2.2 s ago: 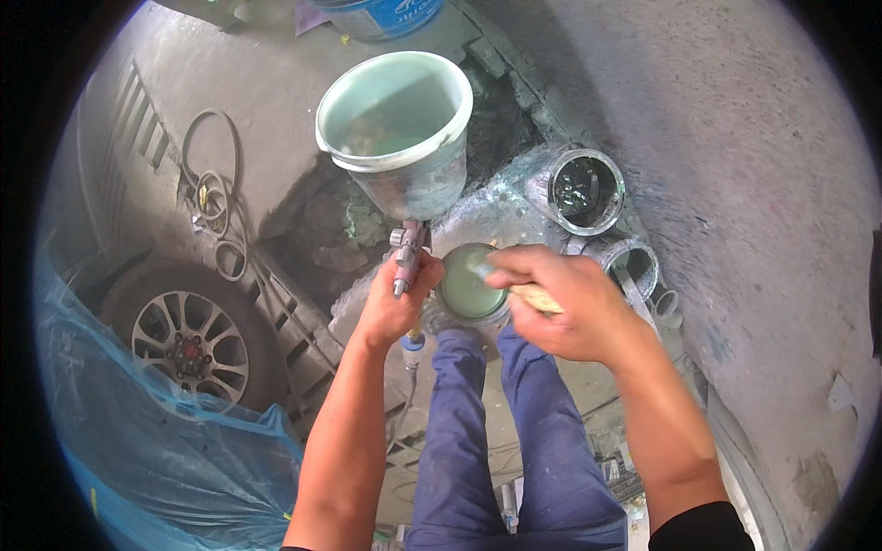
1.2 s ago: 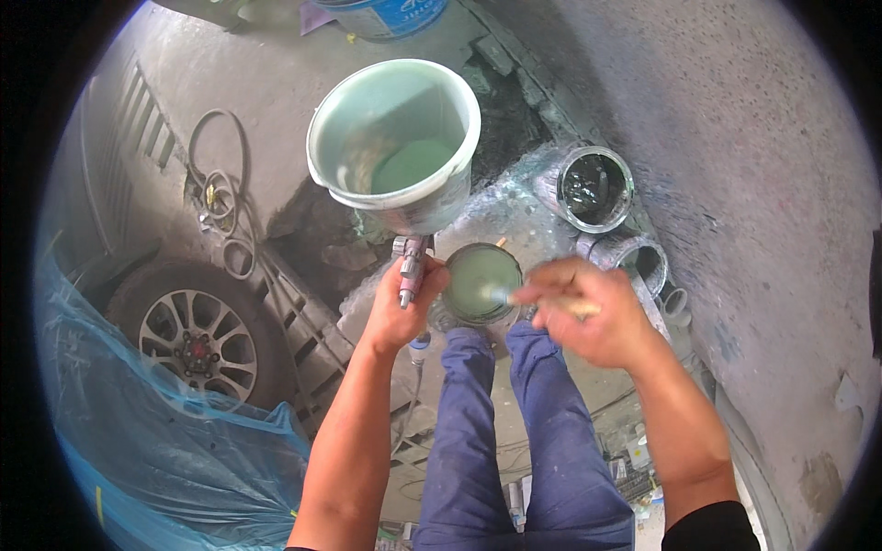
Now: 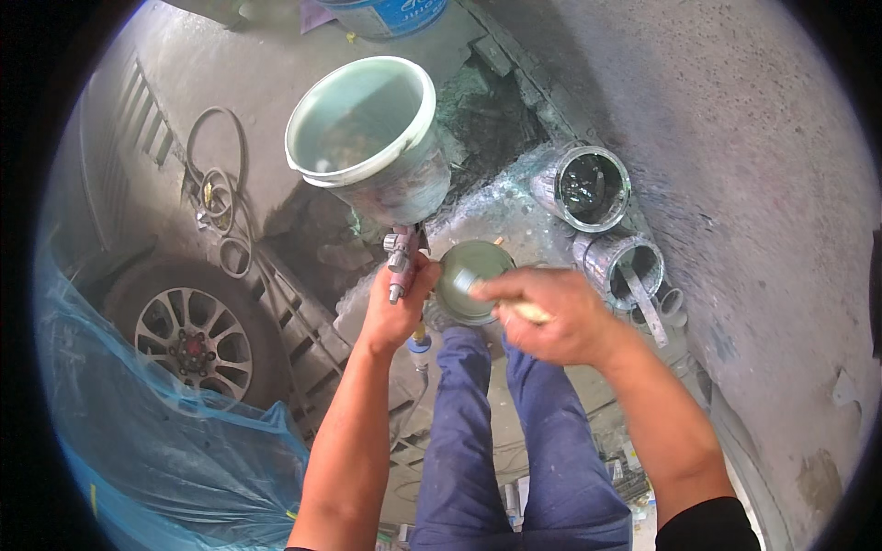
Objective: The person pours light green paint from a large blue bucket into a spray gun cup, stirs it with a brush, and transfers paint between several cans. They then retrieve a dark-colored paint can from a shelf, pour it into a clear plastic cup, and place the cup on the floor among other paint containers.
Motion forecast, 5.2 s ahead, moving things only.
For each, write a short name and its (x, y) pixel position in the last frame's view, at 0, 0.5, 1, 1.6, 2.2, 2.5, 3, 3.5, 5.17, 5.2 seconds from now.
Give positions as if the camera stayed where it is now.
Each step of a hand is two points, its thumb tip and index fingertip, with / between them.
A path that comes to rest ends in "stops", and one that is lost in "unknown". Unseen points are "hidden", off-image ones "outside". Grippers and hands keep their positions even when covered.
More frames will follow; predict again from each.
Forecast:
spray gun with paint cup: (383, 175) (378, 183) (392, 178) (360, 190) (305, 190) (306, 202) (402, 207) (369, 215) (482, 213) (491, 215)
round spray cup lid: (474, 280) (470, 273) (469, 270) (456, 262) (423, 246) (430, 258) (513, 279) (619, 195) (633, 214) (637, 215)
wooden-handled paintbrush: (502, 298) (522, 257) (511, 285) (507, 301) (519, 155) (494, 265) (555, 291) (654, 198) (667, 220) (671, 223)
left hand: (434, 269)/(429, 276) (434, 270)/(427, 268) (433, 266)/(425, 270) (417, 263)/(411, 271) (381, 253)/(383, 261) (387, 262)/(390, 271) (461, 279)/(461, 284) (425, 280)/(423, 287) (459, 296)/(457, 290) (467, 297)/(462, 292)
right hand: (509, 320)/(492, 300) (516, 254)/(513, 232) (498, 283)/(492, 258) (508, 289)/(505, 273) (533, 153)/(534, 141) (484, 264)/(497, 239) (546, 300)/(556, 275) (618, 211)/(639, 185) (626, 239)/(650, 215) (626, 241)/(650, 217)

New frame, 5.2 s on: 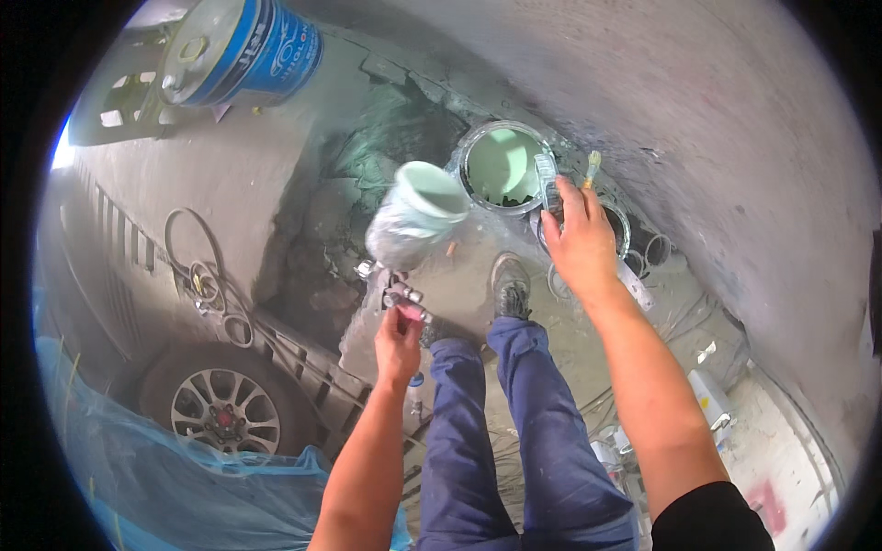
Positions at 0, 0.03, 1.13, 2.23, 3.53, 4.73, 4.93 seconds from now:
spray gun with paint cup: (407, 234) (416, 233) (392, 239) (292, 285) (233, 376) (299, 299) (304, 289)
round spray cup lid: (547, 182) (553, 181) (563, 182) (455, 221) (275, 332) (329, 291) (331, 291)
wooden-handled paintbrush: (591, 174) (597, 175) hidden (506, 231) (267, 281) outside (182, 13)
large blue metal drum: (243, 52) (243, 52) (243, 52) (243, 52) (243, 52) (243, 52) (193, 69)
left hand: (410, 320)/(406, 315) (417, 319)/(412, 316) (399, 330)/(394, 331) (342, 325)/(339, 331) (272, 368)/(282, 369) (317, 321)/(314, 322) (318, 314)/(317, 317)
right hand: (549, 212)/(566, 176) (550, 215)/(568, 178) (554, 205)/(581, 166) (469, 235)/(494, 192) (269, 271)/(275, 248) (222, 31)/(241, 14) (195, 32)/(210, 22)

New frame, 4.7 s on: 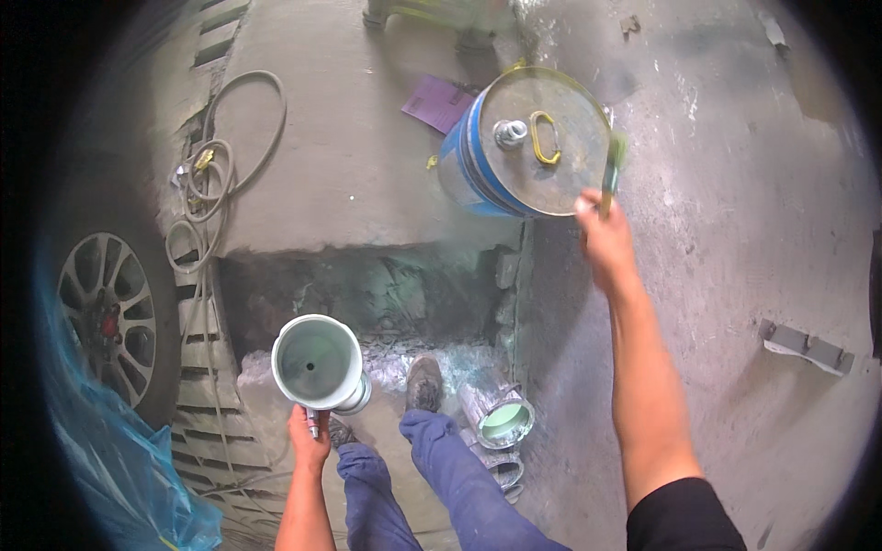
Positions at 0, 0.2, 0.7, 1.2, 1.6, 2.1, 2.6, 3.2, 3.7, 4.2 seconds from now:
spray gun with paint cup: (318, 369) (329, 367) (345, 351) (337, 318) (347, 331) (348, 340) (355, 325) (338, 369) (313, 379) (328, 398)
round spray cup lid: (356, 397) (356, 398) (357, 390) (344, 371) (349, 388) (353, 393) (350, 373) (342, 410) (321, 420) (326, 439)
wooden-handled paintbrush: (611, 176) (589, 94) (523, 100) (397, 210) (344, 303) (343, 326) (439, 204) (564, 86) (440, 318) (310, 453)
large blue metal drum: (524, 145) (523, 145) (514, 153) (434, 214) (423, 227) (426, 237) (442, 216) (511, 144) (521, 141) (521, 141)
left hand: (325, 406)/(316, 399) (330, 401)/(320, 396) (336, 390)/(329, 386) (326, 375)/(322, 371) (331, 388)/(331, 387) (335, 387)/(337, 387) (331, 386)/(330, 373) (323, 409)/(318, 400) (302, 432)/(298, 419) (301, 443)/(301, 431)
right hand: (574, 207)/(581, 198) (560, 125)/(563, 127) (509, 134)/(519, 112) (383, 247)/(382, 210) (363, 313)/(342, 281) (362, 326)/(345, 301) (407, 242)/(409, 206) (555, 119)/(564, 106) (481, 339)/(463, 284) (368, 480)/(316, 457)

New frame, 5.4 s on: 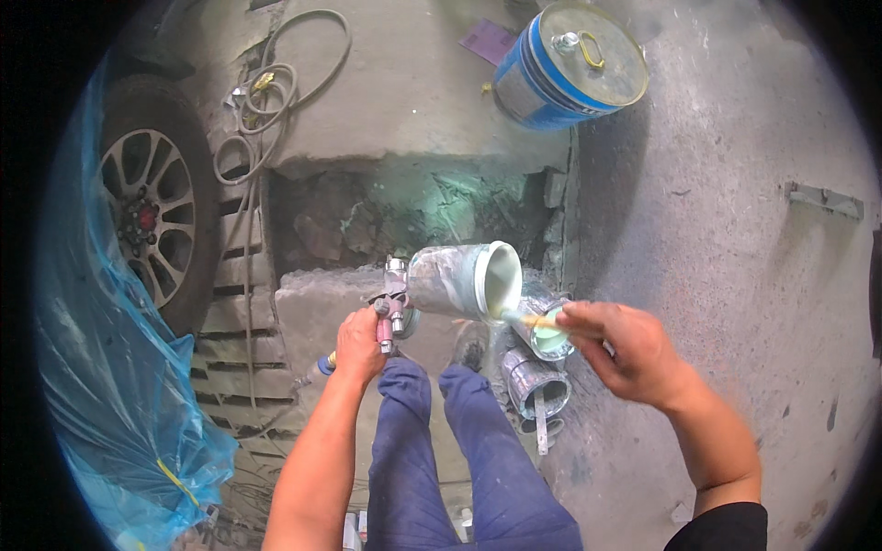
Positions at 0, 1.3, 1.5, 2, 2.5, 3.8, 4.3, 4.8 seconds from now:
spray gun with paint cup: (441, 282) (429, 289) (431, 285) (444, 286) (455, 293) (434, 295) (429, 275) (441, 259)
round spray cup lid: (407, 322) (406, 329) (408, 328) (414, 330) (420, 339) (401, 337) (394, 316) (416, 329)
wooden-handled paintbrush: (540, 322) (501, 289) (521, 290) (576, 292) (559, 287) (568, 286) (557, 310) (554, 262)
right hand: (579, 330)/(573, 298) (522, 292)/(523, 270) (504, 299)/(504, 276) (613, 291)/(614, 263) (600, 291)/(595, 270) (609, 317)/(594, 304) (606, 324)/(609, 301) (577, 293)/(612, 257)

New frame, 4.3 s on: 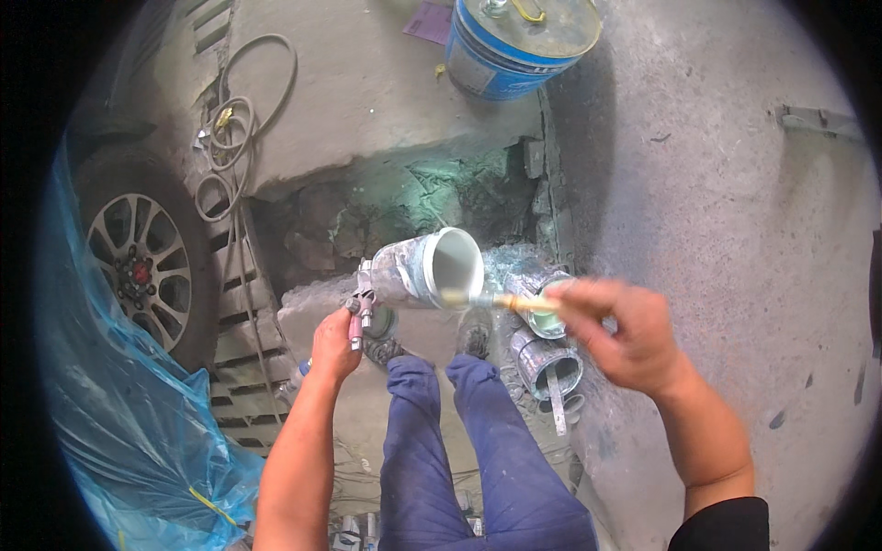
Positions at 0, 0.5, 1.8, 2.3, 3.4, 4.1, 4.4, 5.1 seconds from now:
spray gun with paint cup: (407, 273) (418, 253) (400, 266) (429, 266) (460, 312) (446, 316) (435, 302) (412, 292)
round spray cup lid: (378, 320) (404, 329) (417, 370) (414, 357) hidden (402, 343) (407, 346) (408, 377)
wooden-handled paintbrush: (507, 300) (483, 250) (513, 237) (589, 214) (523, 283) (567, 244) (548, 219) (540, 266)
left hand: (356, 320)/(359, 311) (386, 327)/(376, 322) (391, 352)/(382, 357) (393, 347)/(385, 348) (389, 347)/(387, 338) (376, 343)/(382, 330) (384, 341)/(379, 333) (383, 364)/(377, 362)
right hand: (570, 308)/(566, 281) (523, 280)/(551, 232) (569, 236)/(583, 198) (625, 217)/(638, 184) (551, 237)/(513, 193) (603, 213)/(594, 172) (605, 198)/(600, 168) (607, 248)/(606, 223)

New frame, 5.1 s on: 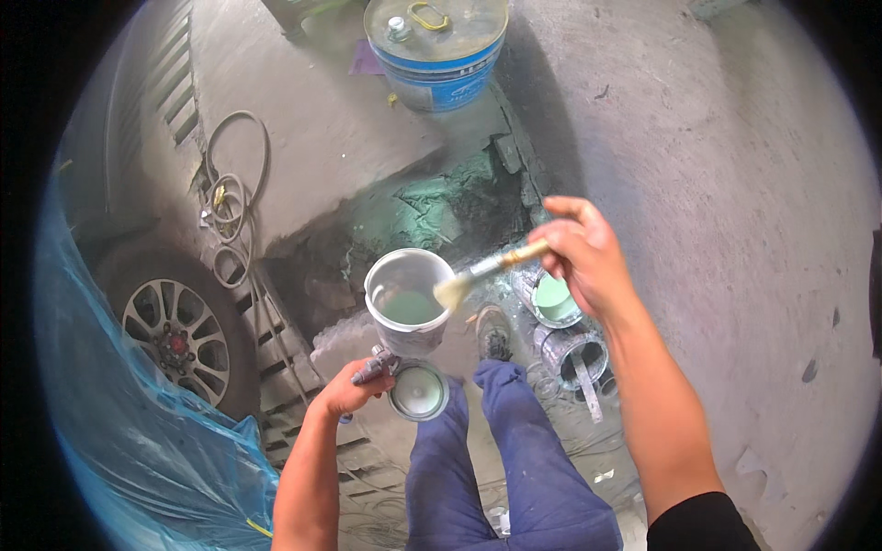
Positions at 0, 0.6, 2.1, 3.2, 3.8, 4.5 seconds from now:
spray gun with paint cup: (407, 313) (368, 342) (416, 349) (433, 376) (437, 325) (446, 283)
round spray cup lid: (418, 391) (432, 401) (524, 377) (518, 372) (509, 373) (491, 357)
wooden-handled paintbrush: (499, 263) (502, 357) (547, 393) (543, 380) (537, 392) (578, 395)
left hand: (391, 382)/(387, 382) (398, 398)/(396, 396) (419, 406)/(417, 393) (402, 438)/(395, 437) (450, 397)/(442, 392) (463, 367)/(455, 366)
right hand: (560, 227)/(558, 201) (502, 384)/(514, 355) (536, 399)/(550, 381) (528, 393)/(541, 375) (526, 395)/(536, 377) (595, 411)/(606, 396)

